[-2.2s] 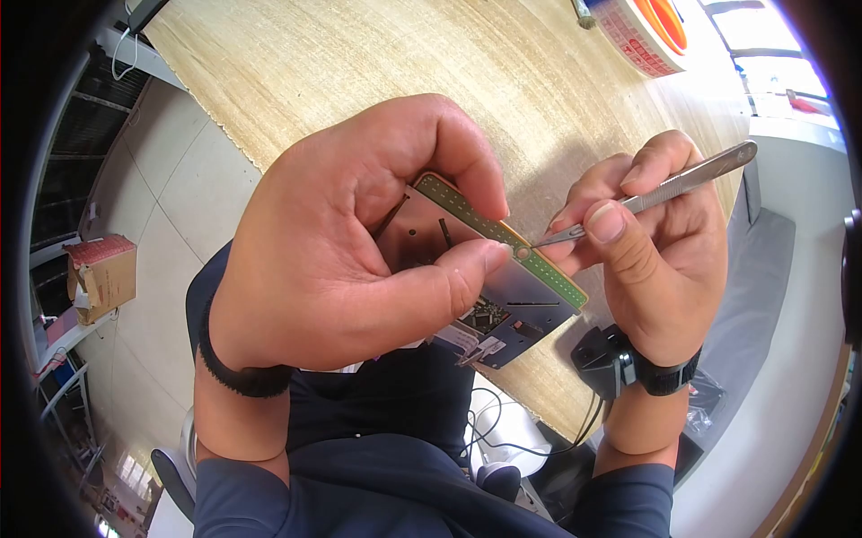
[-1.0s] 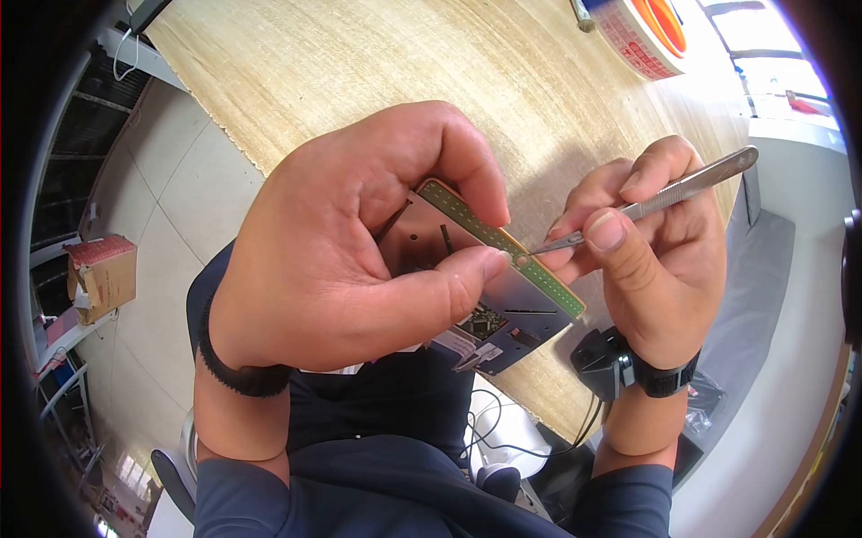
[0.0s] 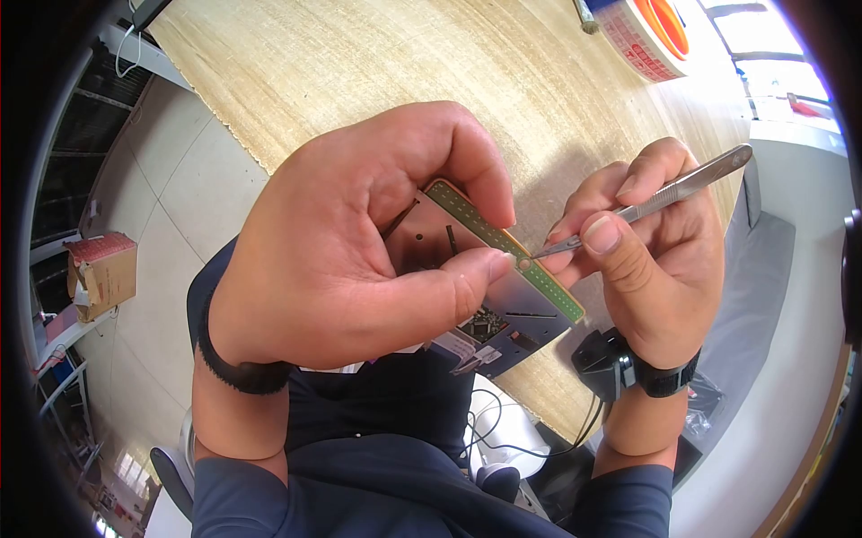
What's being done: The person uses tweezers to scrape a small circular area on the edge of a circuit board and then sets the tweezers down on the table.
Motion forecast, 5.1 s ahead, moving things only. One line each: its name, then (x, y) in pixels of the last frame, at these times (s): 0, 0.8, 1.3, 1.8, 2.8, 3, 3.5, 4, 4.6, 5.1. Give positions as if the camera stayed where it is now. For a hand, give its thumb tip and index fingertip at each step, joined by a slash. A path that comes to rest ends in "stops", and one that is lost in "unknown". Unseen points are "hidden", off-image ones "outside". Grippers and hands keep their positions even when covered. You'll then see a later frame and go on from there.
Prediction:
green-edged circuit board with metal plate: (493, 296) (493, 295) (494, 298) (492, 299) (491, 304) stops
scalpel-like metal tweezers: (642, 210) (647, 211) (643, 211) (647, 213) (638, 213) (638, 215) (628, 212) (622, 214) (634, 215) (634, 214)
left hand: (482, 280)/(488, 209) (480, 280)/(487, 210) (482, 279)/(488, 213) (482, 282)/(488, 216) (481, 285)/(488, 217) (481, 289)/(488, 223) (475, 293)/(488, 236) (479, 294)/(497, 241) stops
right hand: (598, 216)/(631, 186) (603, 216)/(635, 189) (598, 218)/(631, 189) (606, 217)/(637, 192) (592, 225)/(623, 190) (590, 228)/(622, 192) (586, 227)/(611, 192) (580, 231)/(602, 196) (590, 232)/(615, 196) (592, 225)/(619, 194)

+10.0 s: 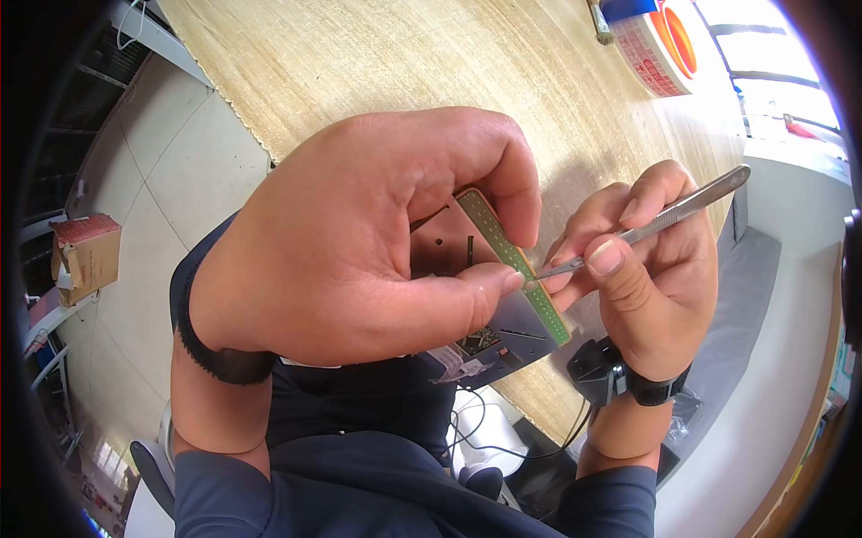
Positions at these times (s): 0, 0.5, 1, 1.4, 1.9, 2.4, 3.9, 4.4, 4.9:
right hand: (604, 235)/(635, 209) (609, 236)/(639, 209) (601, 241)/(634, 213) (600, 241)/(631, 213) (600, 244)/(632, 211) (598, 239)/(627, 206) (587, 242)/(623, 210) stops

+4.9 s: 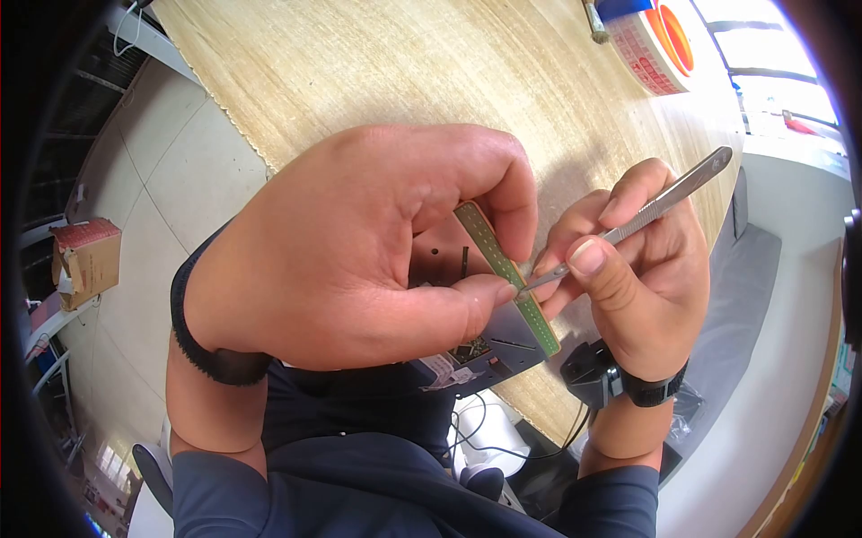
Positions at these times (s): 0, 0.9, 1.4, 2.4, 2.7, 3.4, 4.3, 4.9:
green-edged circuit board with metal plate: (493, 315) (494, 317) (495, 317) (495, 307) (498, 299) (501, 286) (504, 279) (502, 274)
scalpel-like metal tweezers: (630, 227) (631, 224) (633, 227) (640, 226) (644, 223) (650, 228) stops
left hand: (498, 302)/(517, 247) (496, 304)/(520, 252) (499, 301)/(517, 248) (493, 294)/(507, 240) (490, 285)/(500, 226) (501, 269)/(497, 199) (499, 264)/(493, 186) (500, 260)/(493, 181)
right hand: (582, 242)/(616, 209) (581, 242)/(615, 209) (588, 238)/(620, 210) (590, 238)/(623, 210) (593, 231)/(624, 208) (605, 222)/(640, 211) (618, 209)/(647, 210) (610, 212)/(641, 210)

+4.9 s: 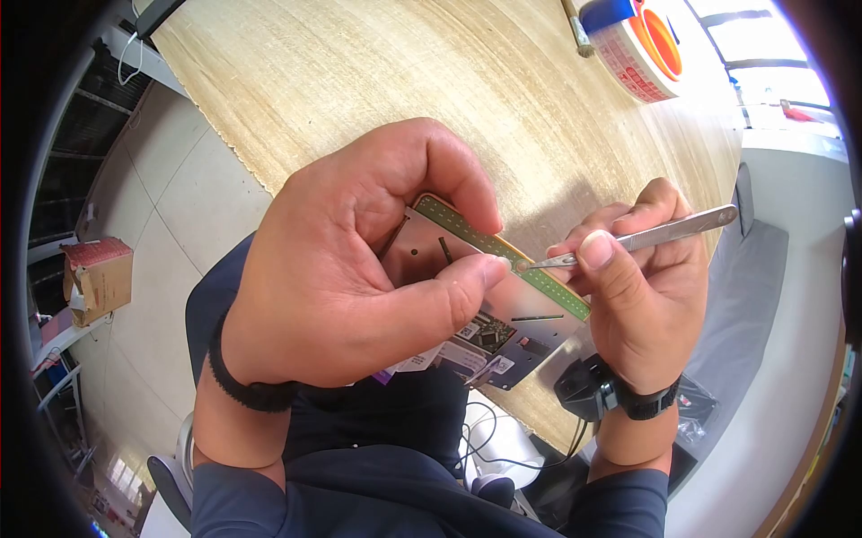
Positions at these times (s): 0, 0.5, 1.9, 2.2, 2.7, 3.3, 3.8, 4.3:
left hand: (487, 284)/(478, 212) (488, 275)/(473, 207) (486, 267)/(471, 198) (489, 271)/(471, 202) stops

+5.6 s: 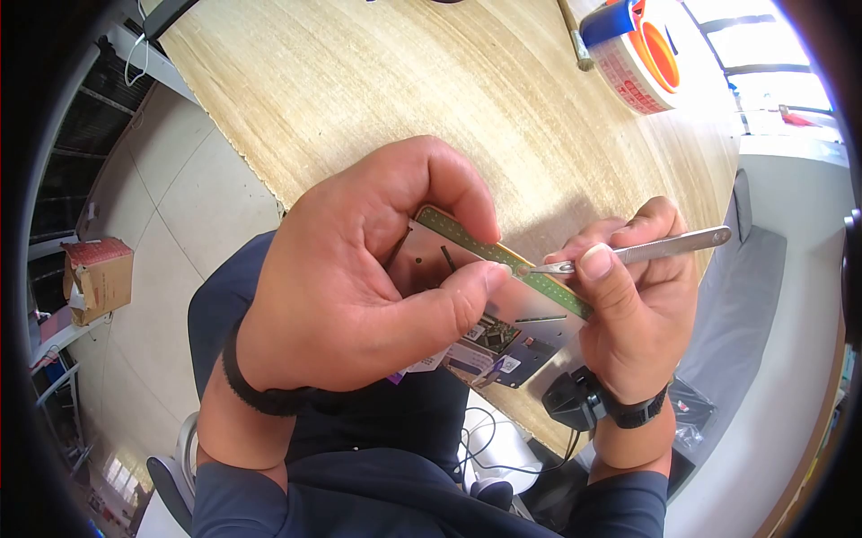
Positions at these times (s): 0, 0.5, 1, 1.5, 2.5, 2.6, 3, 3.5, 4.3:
scalpel-like metal tweezers: (630, 254) (630, 260) (632, 259) (630, 255) (623, 257) (625, 258) (626, 263) (625, 275) (635, 273)

